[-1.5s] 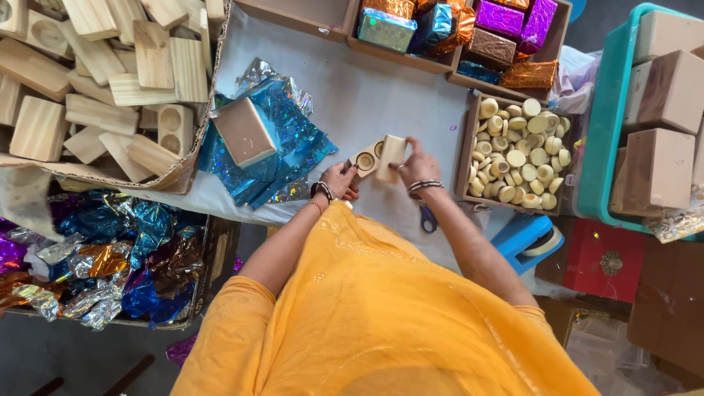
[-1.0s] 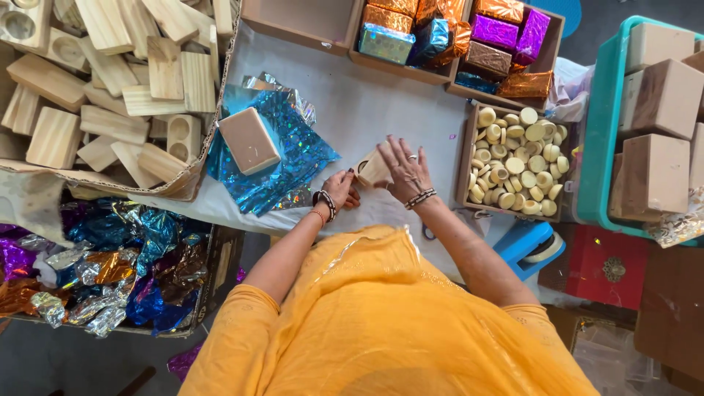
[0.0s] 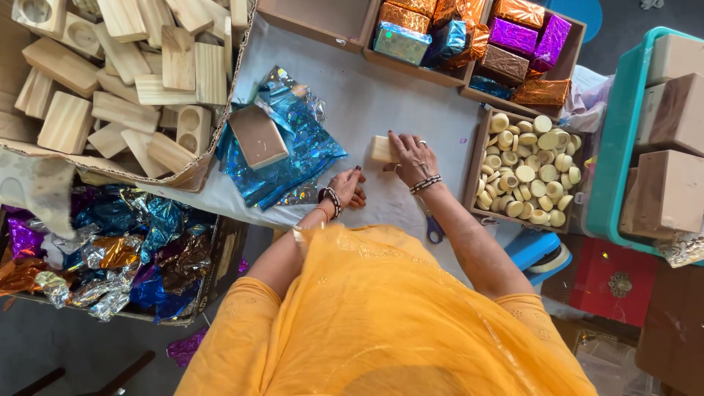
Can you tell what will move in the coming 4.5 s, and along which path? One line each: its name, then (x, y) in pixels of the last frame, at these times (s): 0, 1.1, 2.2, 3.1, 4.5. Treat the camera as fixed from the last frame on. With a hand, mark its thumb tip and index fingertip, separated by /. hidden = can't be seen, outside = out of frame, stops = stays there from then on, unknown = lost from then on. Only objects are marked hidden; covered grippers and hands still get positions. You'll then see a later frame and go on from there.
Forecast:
plain wooden block lid: (386, 148) (386, 146) (401, 154) stops
blue and silver foil sheet: (284, 148) (284, 148) (292, 129) (293, 128) (320, 113)
brown rectangular box with pale edges: (257, 136) (257, 136) (256, 126) (255, 126) (230, 124)
left hand: (357, 166)/(363, 179) (352, 179)/(352, 181) (273, 149)/(255, 113) (283, 151)/(252, 103) (266, 152)/(250, 113)
right hand: (385, 170)/(390, 133) (384, 165)/(388, 136) (293, 132)/(296, 128) (283, 134)/(289, 132) (350, 133)/(348, 133)

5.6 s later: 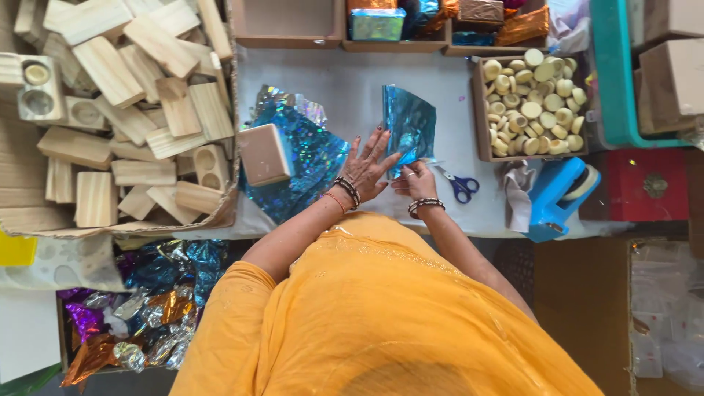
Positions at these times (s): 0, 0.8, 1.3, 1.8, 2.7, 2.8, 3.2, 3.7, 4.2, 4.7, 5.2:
plain wooden block lid: (401, 128) (401, 128) (401, 128) (404, 134) (421, 119) (402, 134) (405, 145) (402, 134) (392, 156) (390, 141) (389, 134)
wooden block with two round holes: hidden hidden hidden hidden (420, 125) (402, 139) (402, 152) (399, 141) (391, 163) (391, 153) (390, 145)
blue and silver foil sheet: (408, 130) (386, 124) (382, 141) (353, 140) (378, 137) (385, 132) stops
left hand: (384, 180)/(399, 149) (354, 145)/(358, 146) (349, 155)/(354, 155) (318, 151)/(323, 159) (378, 181)/(373, 188) (376, 172)/(371, 169) (369, 183)/(366, 157) (379, 185)/(380, 161) (378, 167)/(369, 133) (378, 140)/(368, 137) (373, 142)/(362, 133)
right hand: (405, 167)/(404, 166) (446, 173)/(450, 159) (405, 146)/(402, 145) (407, 134)/(413, 116) (422, 138)/(441, 110) (408, 150)/(421, 121) (409, 162)/(415, 133) (405, 147)/(411, 124) (401, 155)/(393, 147) (405, 140)/(403, 130) (405, 131)/(405, 125)

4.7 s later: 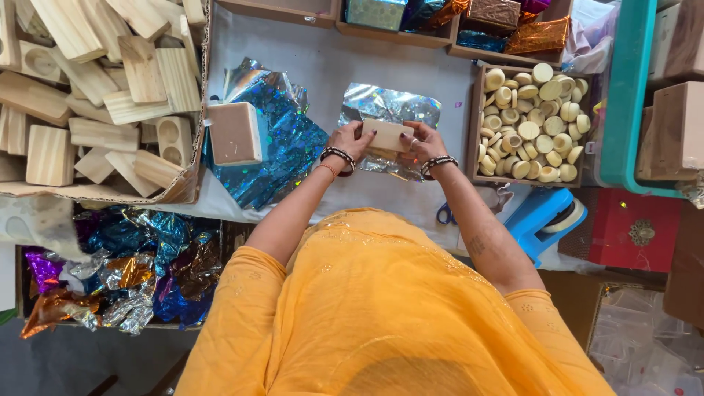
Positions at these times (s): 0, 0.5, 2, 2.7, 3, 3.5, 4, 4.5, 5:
plain wooden block lid: (387, 134) (388, 127) (387, 119) (384, 120) hidden hidden hidden hidden hidden
blue and silver foil sheet: (391, 126) (391, 126) (386, 111) (386, 115) (388, 116) (386, 120) (386, 126) (385, 130) (385, 124)
left hand: (375, 132)/(365, 127) (369, 134)/(359, 122) (385, 133)/(380, 126) (371, 119)/(375, 116) (376, 100)/(385, 90) (382, 97)/(388, 91) (389, 118)/(384, 117) (383, 125)/(383, 127) (376, 133)/(377, 132)
right hand: (403, 136)/(402, 125) (405, 127)/(405, 120) (394, 135)/(392, 130) (388, 134)/(396, 119) (389, 135)/(398, 121) (391, 141)/(403, 90) (392, 141)/(401, 97) (394, 134)/(401, 123) (392, 132)/(400, 132)

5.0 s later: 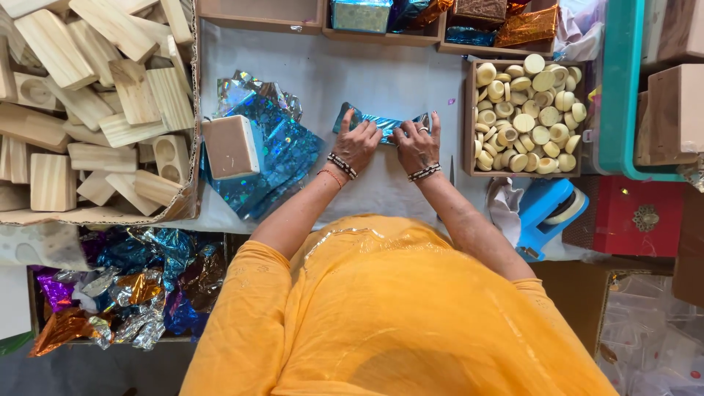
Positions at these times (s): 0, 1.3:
left hand: (374, 136)/(376, 134) (378, 129)/(387, 104)

